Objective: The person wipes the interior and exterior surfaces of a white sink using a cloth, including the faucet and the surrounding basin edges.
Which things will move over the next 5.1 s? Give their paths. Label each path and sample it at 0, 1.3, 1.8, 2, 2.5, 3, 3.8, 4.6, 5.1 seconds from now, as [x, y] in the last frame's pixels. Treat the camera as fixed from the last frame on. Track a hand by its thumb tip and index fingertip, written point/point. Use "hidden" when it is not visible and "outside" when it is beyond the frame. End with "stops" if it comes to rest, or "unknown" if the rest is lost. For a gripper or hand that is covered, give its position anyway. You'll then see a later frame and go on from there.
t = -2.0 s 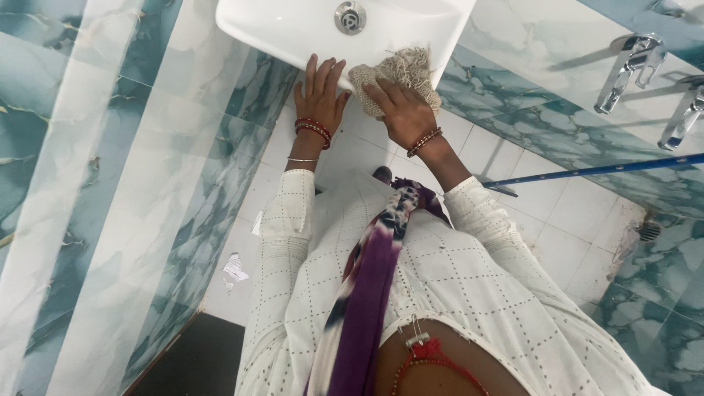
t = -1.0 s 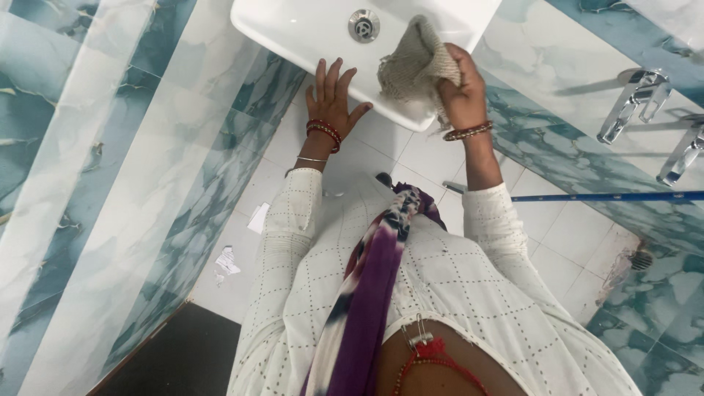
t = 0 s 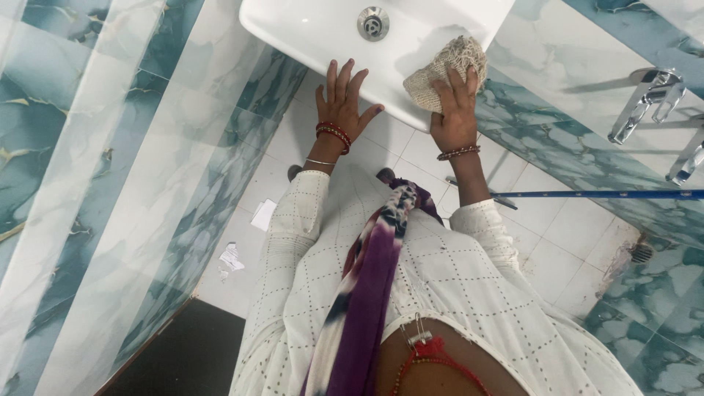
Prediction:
beige frayed cleaning cloth: [447, 73] [459, 45] [466, 38] [457, 51] [458, 51] [460, 54] outside outside outside
left hand: [382, 108]/[363, 73] [383, 108]/[364, 72] [382, 107]/[363, 71] [382, 106]/[363, 71] [379, 105]/[361, 70] [381, 104]/[358, 76] [322, 31]/[317, 26] [328, 37]/[322, 30] [327, 39]/[322, 28]
right hand: [445, 112]/[434, 82] [457, 83]/[446, 61] [455, 69]/[455, 48] [448, 89]/[444, 66] [439, 87]/[445, 70] [443, 90]/[449, 69] [431, 5]/outside outside outside

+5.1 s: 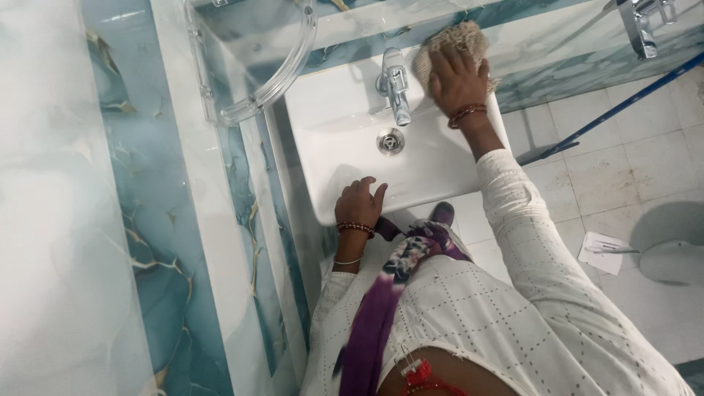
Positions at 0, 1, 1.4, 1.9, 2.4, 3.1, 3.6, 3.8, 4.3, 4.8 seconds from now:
beige frayed cleaning cloth: [452, 51] [380, 55] [382, 58] [388, 59] [397, 79] [405, 99] [397, 122] [399, 130] [391, 84] [405, 81]
right hand: [434, 76]/[434, 53] [381, 79]/[376, 42] [376, 67]/[378, 39] [388, 84]/[386, 44] [391, 101]/[408, 55] [396, 105]/[410, 80] [401, 144]/[390, 108] [407, 152]/[398, 117] [397, 106]/[390, 64] [399, 99]/[403, 50]

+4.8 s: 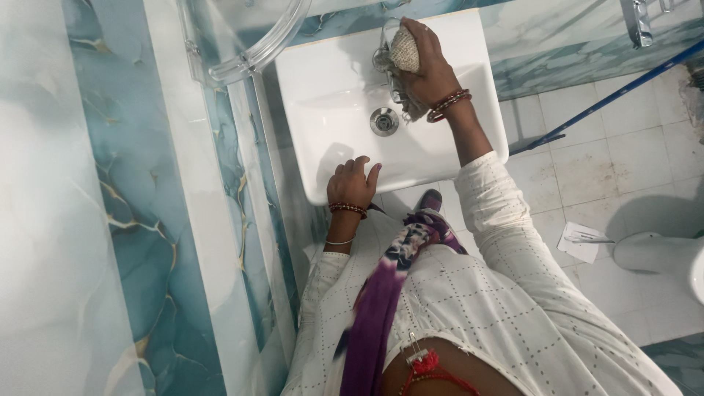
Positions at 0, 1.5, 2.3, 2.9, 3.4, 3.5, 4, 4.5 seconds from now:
beige frayed cleaning cloth: [404, 55] [402, 36] [401, 38] [400, 46] [398, 77] stops
right hand: [397, 74]/[404, 20] [382, 64]/[377, 33] [386, 69]/[382, 31] [391, 74]/[390, 34] [395, 83]/[414, 38] stops

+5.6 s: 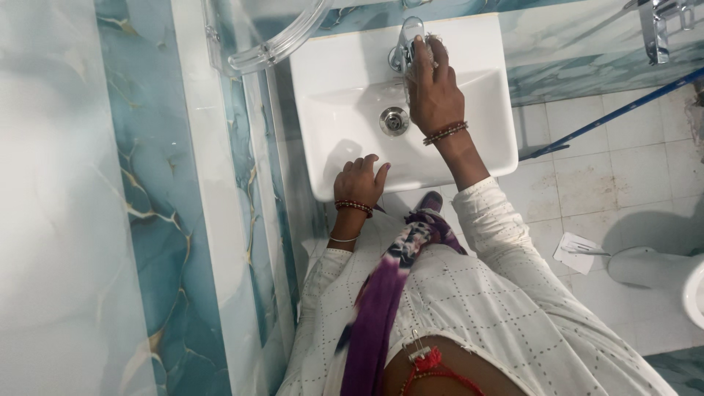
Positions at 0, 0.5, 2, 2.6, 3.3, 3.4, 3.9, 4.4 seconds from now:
beige frayed cleaning cloth: [424, 55] [412, 97] [299, 89] [422, 138] [423, 165] [425, 162] [314, 92] [376, 95]
left hand: [388, 166]/[374, 161] [387, 165]/[374, 160] [386, 164]/[374, 160] [385, 154]/[371, 153] [372, 153]/[362, 160] stops
right hand: [409, 81]/[422, 38] [412, 85]/[440, 45] [322, 110]/[293, 97] [437, 139]/[412, 122] [448, 169]/[425, 150] [450, 165]/[428, 148] [345, 113]/[319, 105] [412, 111]/[386, 109]

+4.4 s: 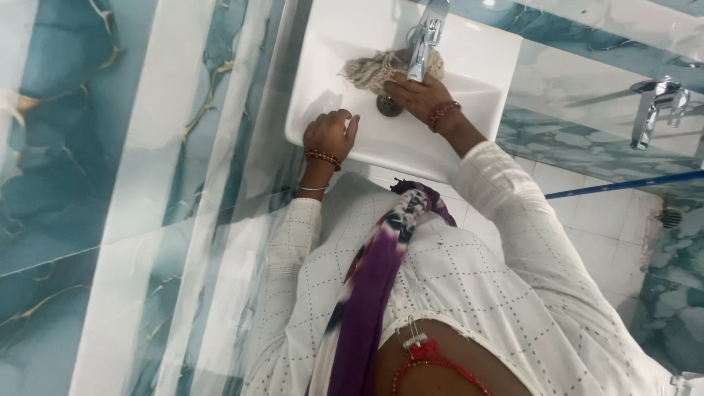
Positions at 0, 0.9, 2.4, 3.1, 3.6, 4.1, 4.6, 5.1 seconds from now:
beige frayed cleaning cloth: [385, 69] [323, 60] [331, 97] [464, 128] [487, 65] [476, 92] [479, 135] [479, 162]
left hand: [357, 118]/[348, 121] [360, 116]/[339, 94] [322, 111]/[291, 86] [335, 115]/[317, 95] [405, 139]/[388, 124] [399, 138]/[388, 135] [395, 141]/[383, 141] [393, 138]/[383, 141]
right hand: [412, 100]/[389, 87] [325, 90]/[320, 54] [330, 124]/[322, 98] [455, 148]/[458, 126] [495, 64]/[510, 33] [489, 88]/[498, 69] [474, 156]/[480, 133] [483, 171]/[501, 154]

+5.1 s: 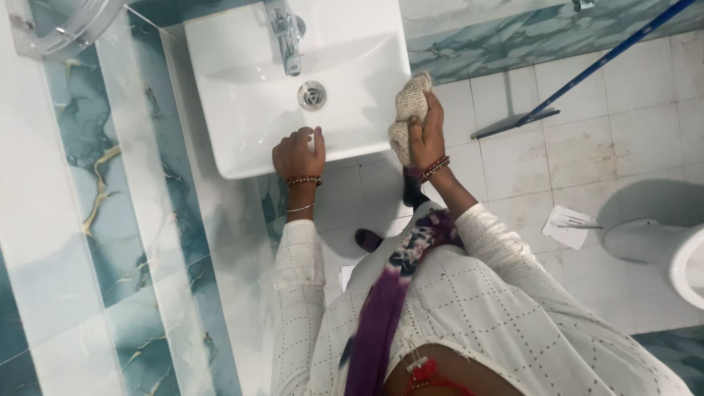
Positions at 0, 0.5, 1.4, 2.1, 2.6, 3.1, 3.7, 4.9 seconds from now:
beige frayed cleaning cloth: [409, 112] [401, 50] [396, 58] [404, 166] [411, 113] [405, 36] [417, 159] [386, 89]
left hand: [317, 130]/[311, 136] [390, 107]/[384, 110] [380, 108]/[381, 113] [383, 111]/[381, 119] [385, 110]/[381, 120] [381, 109]/[380, 115] [382, 110]/[380, 119] [385, 110]/[381, 121]
right hand: [416, 119]/[428, 93] [408, 51]/[416, 23] [405, 49]/[405, 29] [395, 126]/[385, 134] [422, 95]/[418, 88] [405, 31]/[397, 26] [405, 131]/[398, 133] [401, 110]/[386, 97]

